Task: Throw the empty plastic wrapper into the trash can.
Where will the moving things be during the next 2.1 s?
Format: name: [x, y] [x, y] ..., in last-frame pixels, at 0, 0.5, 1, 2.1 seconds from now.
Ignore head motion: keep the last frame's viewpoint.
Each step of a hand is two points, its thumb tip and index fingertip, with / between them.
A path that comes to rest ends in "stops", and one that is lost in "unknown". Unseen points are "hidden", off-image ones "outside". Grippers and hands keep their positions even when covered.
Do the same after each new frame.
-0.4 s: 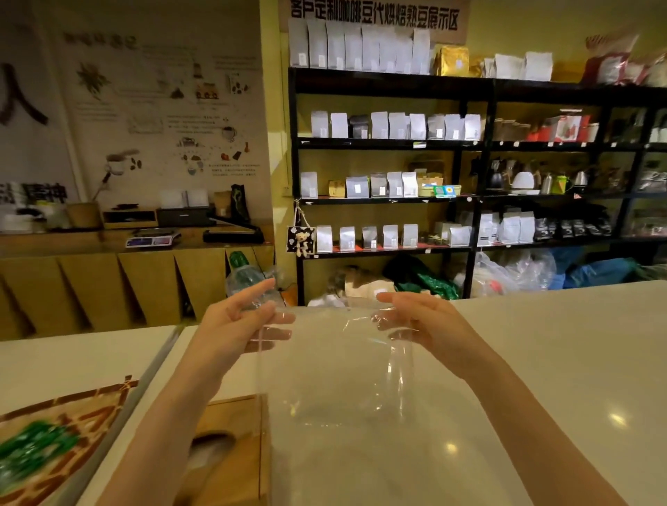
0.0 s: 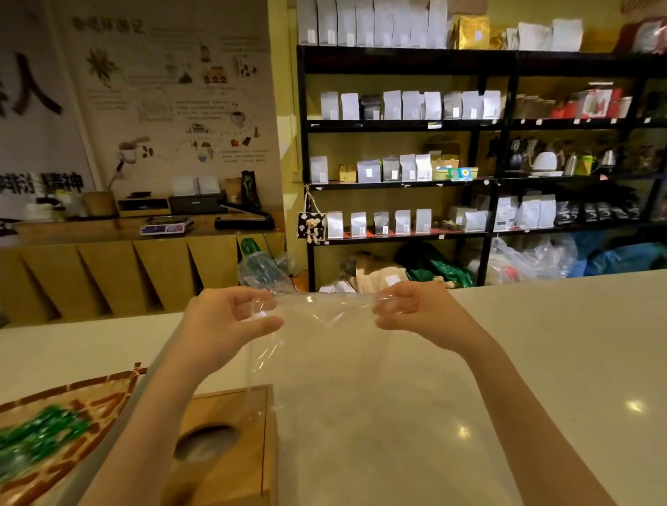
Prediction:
clear plastic wrapper: [328, 391] [390, 376] [398, 462] outside
left hand: [285, 317]/[275, 291] [313, 339]/[310, 347] [381, 448]/[377, 402] outside
right hand: [373, 319]/[368, 298] [416, 281]/[405, 282] [366, 344]/[346, 341] outside

